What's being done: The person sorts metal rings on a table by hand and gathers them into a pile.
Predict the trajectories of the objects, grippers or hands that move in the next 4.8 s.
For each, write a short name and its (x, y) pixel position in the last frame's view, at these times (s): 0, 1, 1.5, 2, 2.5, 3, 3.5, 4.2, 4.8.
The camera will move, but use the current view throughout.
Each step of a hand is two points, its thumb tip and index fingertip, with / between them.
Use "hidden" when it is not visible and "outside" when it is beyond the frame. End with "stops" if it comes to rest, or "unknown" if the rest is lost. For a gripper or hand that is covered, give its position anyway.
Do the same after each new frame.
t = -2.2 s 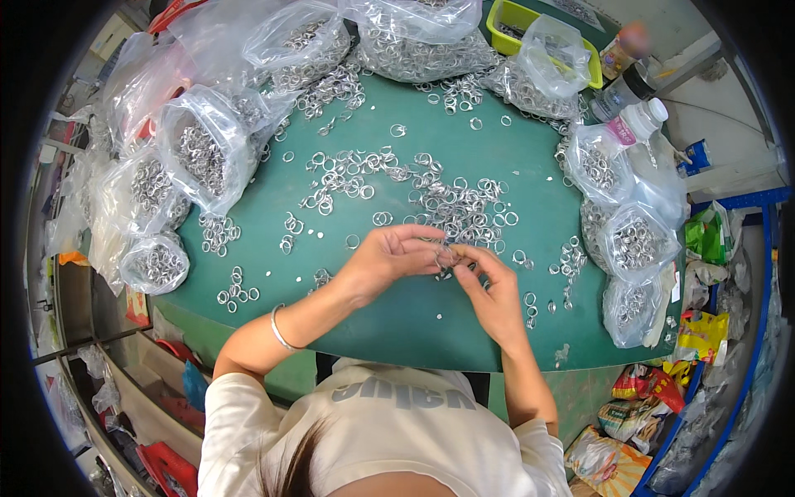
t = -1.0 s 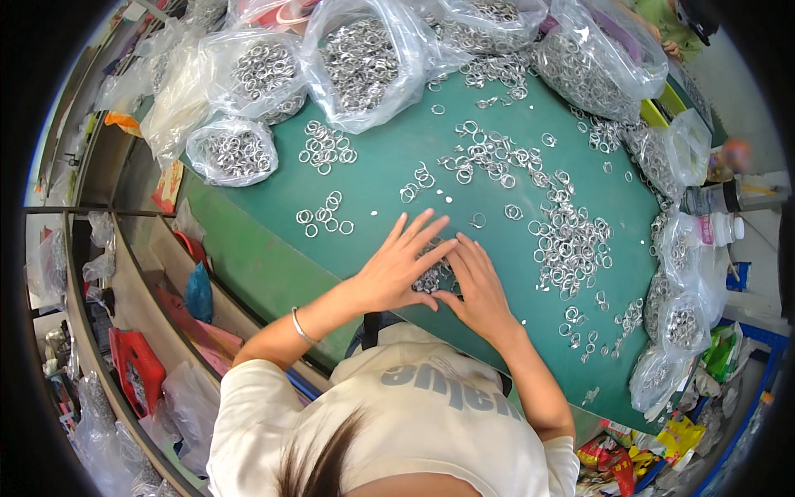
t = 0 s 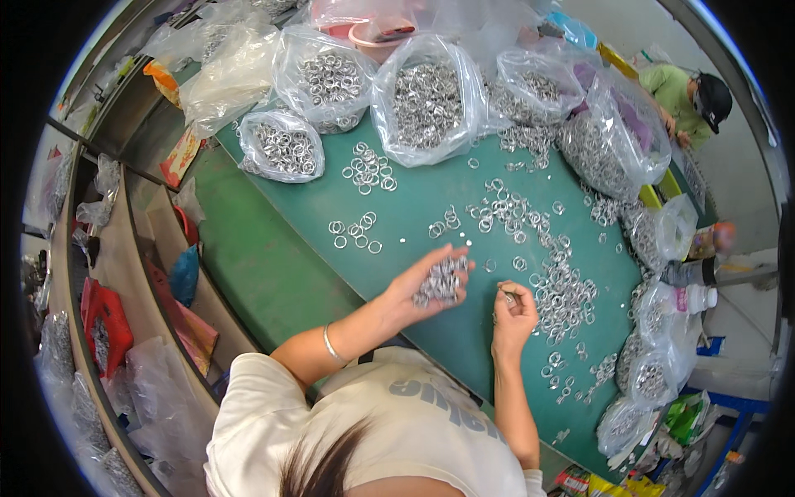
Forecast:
large clear plastic bag of metal rings: (427, 102) (427, 98) (444, 63) (432, 96) stops
left hand: (448, 246)/(463, 251) (395, 114)/(381, 90) (392, 42)/(387, 52) (363, 85)/(361, 87) (517, 233)/(532, 213) (490, 222)/(505, 204) (480, 248)/(493, 232) (463, 324)/(483, 310) (462, 295)/(479, 269)
right hand: (498, 292)/(503, 286) (428, 156)/(432, 132) (476, 98)/(473, 97) (473, 150)/(478, 130) (521, 264)/(542, 238) (572, 278)/(575, 268) (507, 270)/(511, 255) (504, 275)/(508, 262) (489, 302)/(494, 287)

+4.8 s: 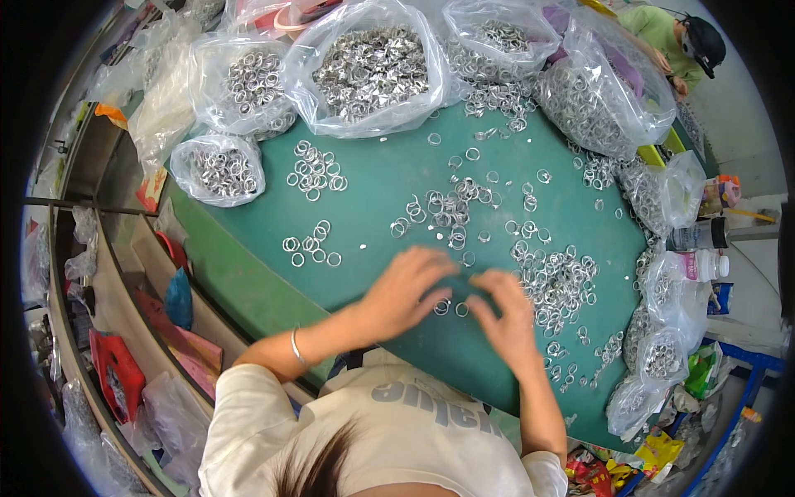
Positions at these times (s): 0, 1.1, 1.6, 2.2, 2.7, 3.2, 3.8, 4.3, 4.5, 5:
left hand: (442, 296)/(456, 266) (425, 172)/(440, 155) (431, 168)/(445, 143) (433, 233)/(444, 215) (416, 231)/(429, 216) (321, 151)/(326, 138) (417, 223)/(424, 203) (417, 199)/(430, 175) (420, 225)/(425, 205) (422, 209)/(432, 192)
right hand: (473, 300)/(476, 282) (499, 240)/(500, 228) (506, 277)/(502, 271) (473, 228)/(467, 217) (485, 238)/(481, 226) (433, 214)/(428, 194) (489, 235)/(488, 224) (489, 222)/(488, 215) (470, 217)/(470, 201) (448, 180)/(445, 169)

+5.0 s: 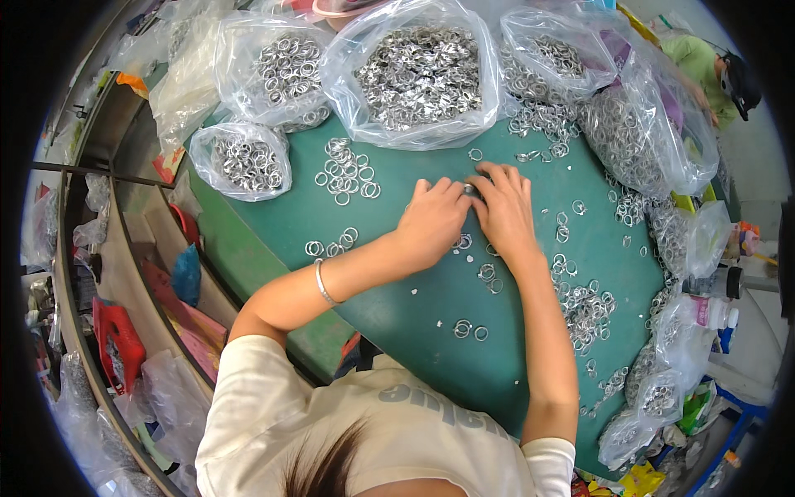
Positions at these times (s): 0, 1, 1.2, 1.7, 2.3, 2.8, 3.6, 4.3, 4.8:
left hand: (449, 225)/(461, 209) (461, 185)/(479, 185) (461, 190)/(476, 192) (468, 201)/(484, 187) (461, 324)/(474, 315) (446, 222)/(457, 207) (357, 172)/(352, 167) (437, 230)/(453, 209) (442, 216)/(444, 210)
right hand: (480, 200)/(478, 188) (533, 197)/(532, 188) (532, 202)/(533, 191) (524, 221)/(529, 199) (518, 214)/(520, 202) (523, 269)/(510, 253) (370, 203)/(376, 163) (487, 226)/(488, 208) (498, 263)/(496, 249)

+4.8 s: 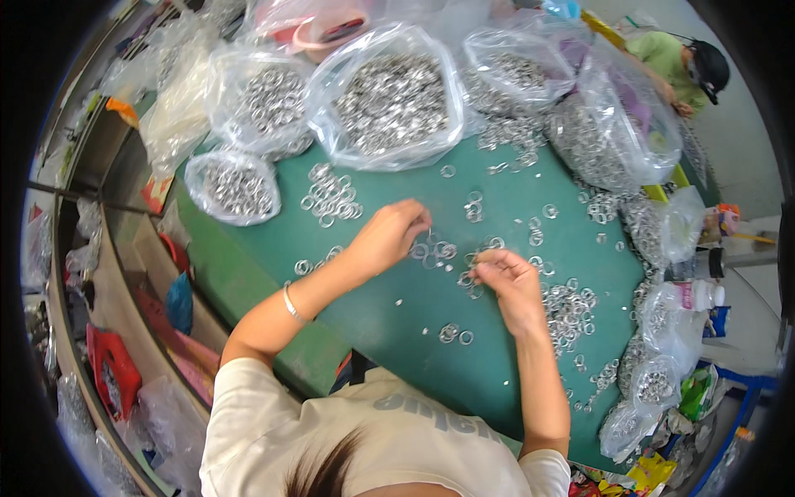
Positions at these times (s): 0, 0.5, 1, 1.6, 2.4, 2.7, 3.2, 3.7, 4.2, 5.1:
silver ring: hidden hidden hidden hidden hidden hidden (504, 317) (467, 334) hidden hidden
left hand: (423, 228)/(426, 223) (649, 43)/(646, 39) (548, 233)/(583, 208) (503, 265)/(515, 253) (512, 250)/(534, 239) (520, 291)/(534, 281) (505, 318)/(516, 319) (464, 345)/(483, 329) (465, 346)/(477, 332) (473, 338)/(491, 318)
right hand: (479, 269)/(476, 256) (684, 93)/(687, 86) (594, 300)/(610, 266) (573, 324)/(574, 313) (579, 313)/(587, 300) (595, 317)/(599, 308) (512, 339)/(514, 328) (480, 350)/(491, 342) (549, 289)/(558, 277) (488, 347)/(498, 335)

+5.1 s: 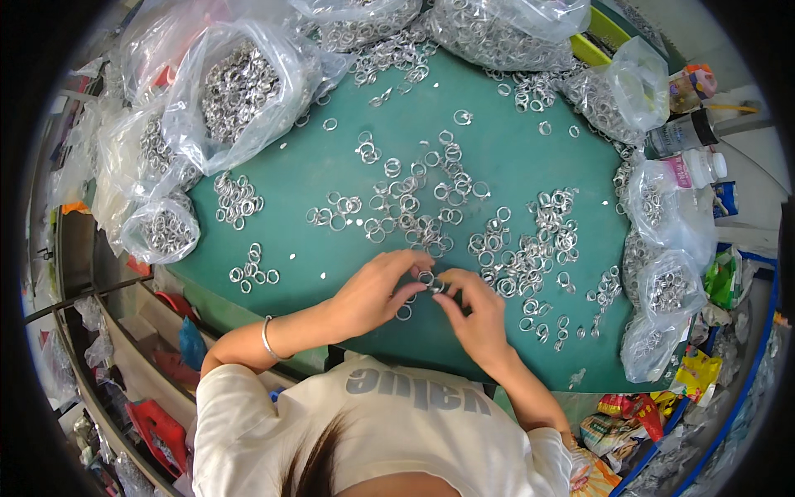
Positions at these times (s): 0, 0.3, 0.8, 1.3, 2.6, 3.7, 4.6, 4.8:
silver ring: (437, 285) (464, 282) hidden hidden hidden hidden hidden hidden
left hand: (418, 290)/(429, 263) (412, 303)/(431, 287) (409, 324)/(418, 309) (447, 225)/(456, 208) (426, 202)/(433, 190) (265, 265)/(264, 248) (392, 176)/(396, 159) (391, 178)/(393, 166)
right hand: (444, 294)/(448, 278) (464, 294)/(472, 266) (665, 211)/(674, 202) (521, 217)/(522, 212) (474, 276)/(473, 258) (410, 326)/(402, 297) (449, 170)/(449, 154) (458, 181)/(454, 175)

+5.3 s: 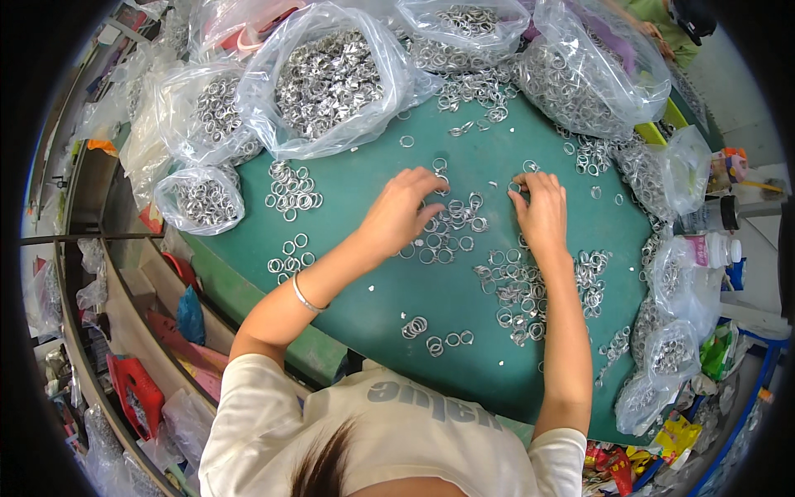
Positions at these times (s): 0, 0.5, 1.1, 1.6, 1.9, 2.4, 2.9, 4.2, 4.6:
small bunch of silver rings: hidden hidden hidden hidden hidden (454, 187) (491, 202) (483, 260) (489, 263)
left hand: (444, 206)/(446, 192) (437, 231)/(439, 222) (382, 267)/(385, 247) (312, 240)/(316, 228) (353, 249)/(360, 227) (405, 215)/(415, 198) (479, 215)/(483, 201) (466, 266)/(473, 254) (465, 269)/(467, 259)
right hand: (513, 192)/(517, 183) (465, 325)/(462, 316) (441, 277)/(443, 272) (450, 219)/(450, 205) (450, 209)/(450, 206) (474, 195)/(465, 183) (506, 202)/(502, 187) (488, 263)/(487, 247) (500, 262)/(497, 242)

